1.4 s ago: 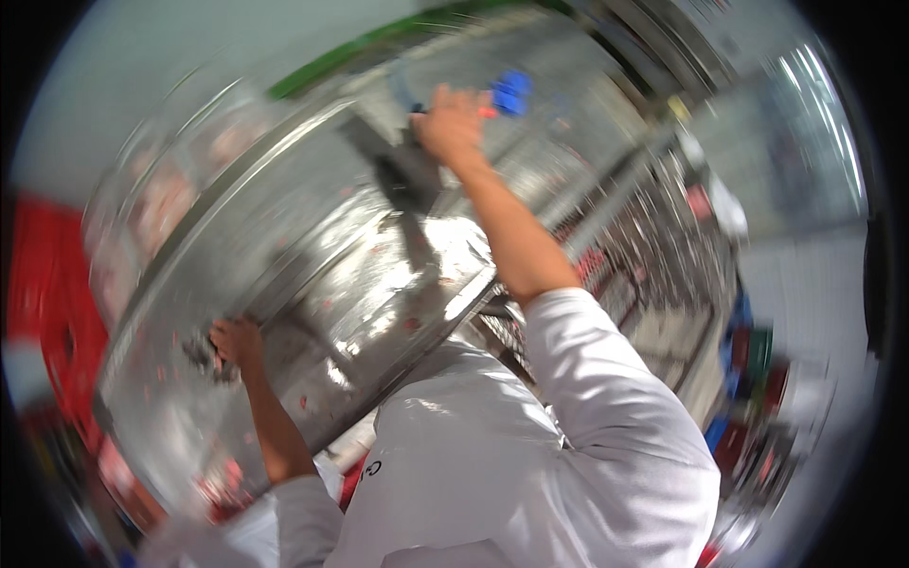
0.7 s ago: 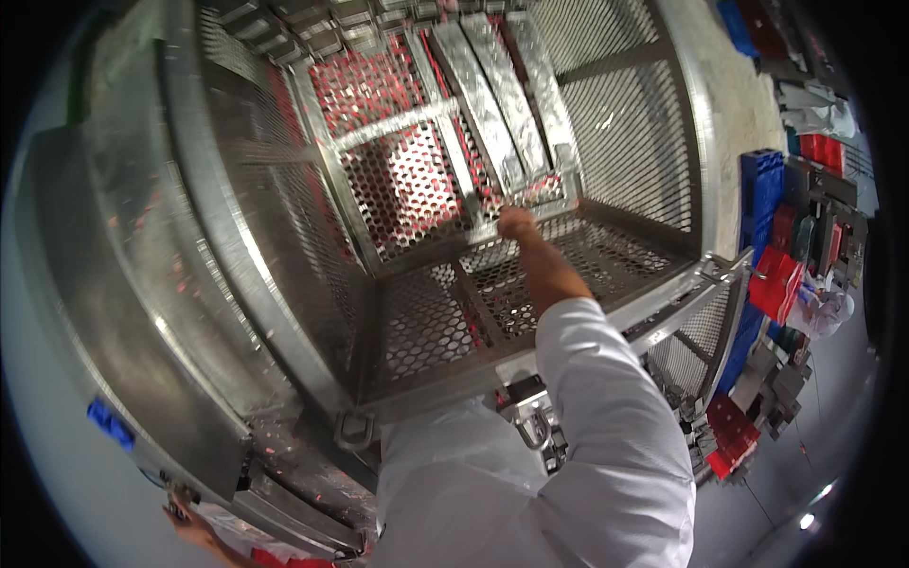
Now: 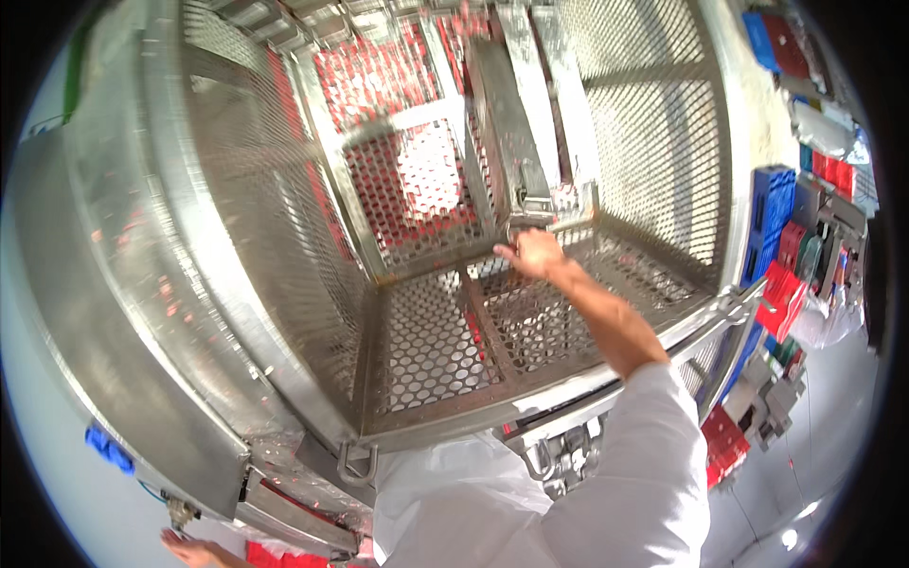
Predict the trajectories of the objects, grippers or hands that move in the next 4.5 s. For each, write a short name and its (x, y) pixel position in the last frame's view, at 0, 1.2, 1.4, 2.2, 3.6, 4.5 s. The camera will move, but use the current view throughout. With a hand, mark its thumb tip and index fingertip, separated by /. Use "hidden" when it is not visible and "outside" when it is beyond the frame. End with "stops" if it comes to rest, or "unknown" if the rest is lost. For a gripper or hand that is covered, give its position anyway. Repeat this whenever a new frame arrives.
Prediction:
long steel mold: (298, 515) (298, 515) (298, 515) (299, 509) (456, 557) (534, 408)
long steel mold: (511, 135) (249, 469) (257, 455) (273, 455) (273, 455) hidden
left hand: (157, 534)/(154, 528) (286, 527)/(294, 515) (313, 515)/(327, 508) (330, 529)/(335, 535) outside (518, 396)/(537, 383)
right hand: (500, 244)/(524, 247) (329, 561)/(322, 558) (339, 531)/(334, 524) (305, 497)/(280, 508) (429, 553)/(435, 558) (535, 485)/(540, 493)

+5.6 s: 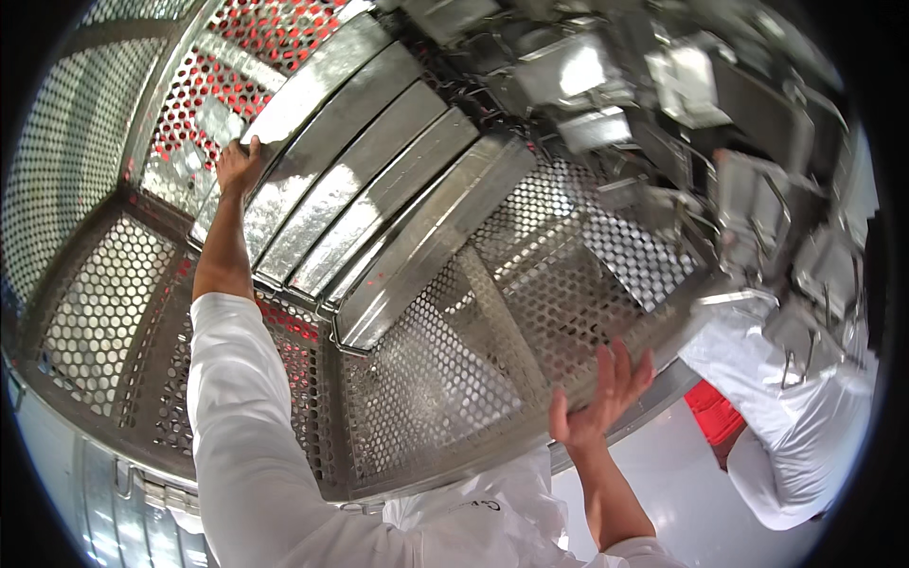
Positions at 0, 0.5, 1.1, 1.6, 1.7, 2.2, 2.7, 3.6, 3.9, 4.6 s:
long steel mold: hidden hidden (453, 502) (529, 459) (537, 457) (559, 472) (546, 477) stops
long steel mold: hidden hidden hidden hidden hidden hidden outside (202, 339) (237, 445) outside
long steel mold: (288, 121) (264, 125) stops
valve lever with red knob: (473, 544) (473, 544) (473, 544) (473, 544) (473, 544) (473, 544) (477, 538) (487, 530) (490, 528) (479, 547)
left hand: (254, 142)/(233, 143) (460, 286)/(443, 239) (517, 477)/(512, 475) (600, 458)/(602, 449) (609, 445)/(617, 435) (565, 466)/(576, 456) (481, 525)/(496, 516) (499, 538)/(514, 532) (508, 538)/(515, 534) outside
right hand: (561, 386)/(604, 345) (577, 443)/(576, 415) (404, 517)/(401, 522) (441, 501)/(432, 496) (472, 504)/(465, 502) (505, 508)/(502, 511) (434, 532)/(425, 535) (225, 323)/(223, 314) (266, 438)/(258, 428) outside

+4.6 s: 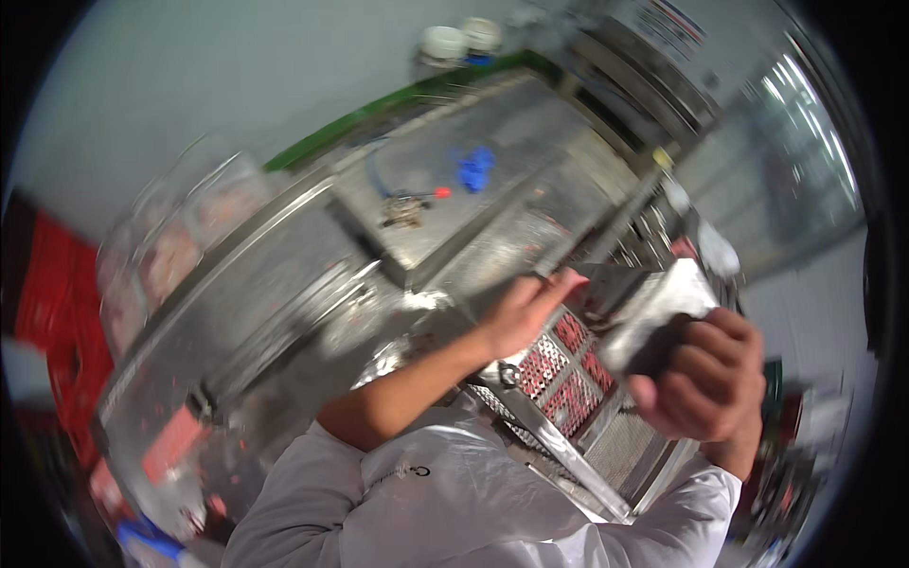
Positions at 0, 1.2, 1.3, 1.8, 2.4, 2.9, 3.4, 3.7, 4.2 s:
long steel mold: (291, 334) (270, 349) (271, 349) (256, 359) (203, 421) (381, 537) outside outside (485, 548)
long steel mold: (656, 315) (422, 337) (422, 337) (422, 337) (422, 337) hidden hidden hidden hidden
left hand: (553, 277)/(570, 280) (230, 385)/(203, 395) (228, 382)/(200, 396) (172, 406)/(174, 410) (148, 460)/(149, 462) outside (481, 564)/outside (514, 562)/outside (486, 550)/(499, 549)
right hand: (631, 362)/(679, 388) (296, 362)/(266, 328) (300, 355)/(269, 316) (297, 355)/(267, 315) (254, 399)/(214, 364) (378, 543)/(351, 561) outside outside outside

